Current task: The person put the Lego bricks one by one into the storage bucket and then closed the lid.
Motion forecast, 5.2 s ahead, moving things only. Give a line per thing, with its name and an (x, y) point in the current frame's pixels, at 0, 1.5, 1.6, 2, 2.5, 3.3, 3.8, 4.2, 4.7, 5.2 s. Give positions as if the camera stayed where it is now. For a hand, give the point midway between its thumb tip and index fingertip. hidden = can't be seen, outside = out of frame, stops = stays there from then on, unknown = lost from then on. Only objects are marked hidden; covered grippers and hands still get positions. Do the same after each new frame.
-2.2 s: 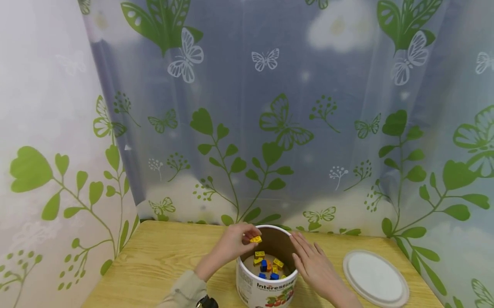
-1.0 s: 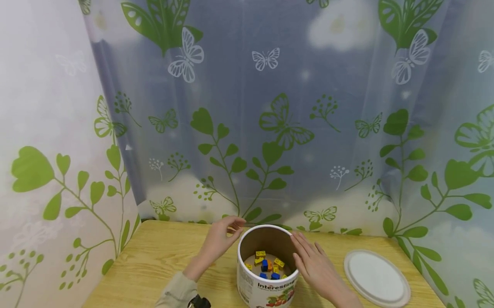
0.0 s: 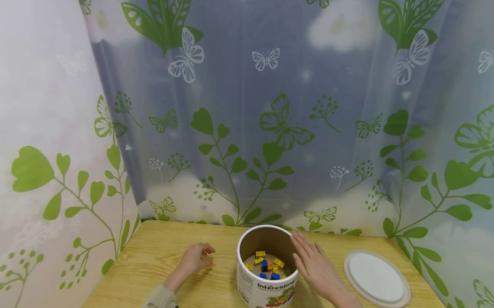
orange Lego brick: hidden (222, 240) (225, 239) (245, 235) (261, 238) (259, 268) stops
left hand: (216, 252) (228, 236) (231, 234) (249, 231) (264, 235) (266, 242) (264, 235) (276, 234) (319, 243) (343, 264)
right hand: (289, 240) (289, 241) (290, 241) (290, 240) (290, 241) (289, 240) (289, 240) (300, 240) (336, 247) (381, 259)

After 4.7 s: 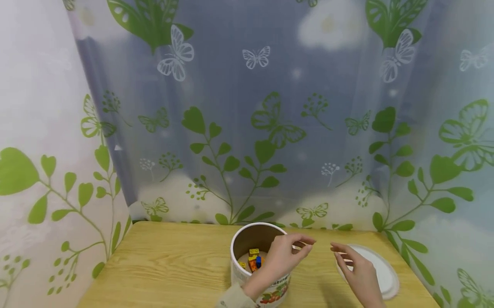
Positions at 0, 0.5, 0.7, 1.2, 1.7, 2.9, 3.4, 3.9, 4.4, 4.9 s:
round white bucket lid: (368, 271) (368, 271) (367, 272) (367, 271) (366, 273) (353, 291) (353, 295) (361, 287) (369, 263) (353, 244)
left hand: (311, 239) (334, 258) (335, 263) (320, 267) (319, 270) (316, 275) (315, 277) (322, 265) (328, 243) (315, 225)
right hand: (328, 243) (371, 253) (385, 260) (390, 270) (387, 272) (374, 284) unknown

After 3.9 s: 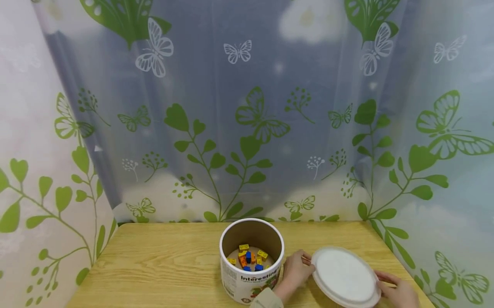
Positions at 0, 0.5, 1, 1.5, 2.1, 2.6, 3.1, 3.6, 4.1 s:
round white bucket lid: (346, 276) (353, 252) (338, 235) (301, 222) (261, 225) (253, 229) (253, 229) (251, 223) (251, 213)
left hand: (310, 257) (315, 235) (302, 218) (269, 209) (231, 213) (221, 216) (222, 219) (220, 217) (218, 213)

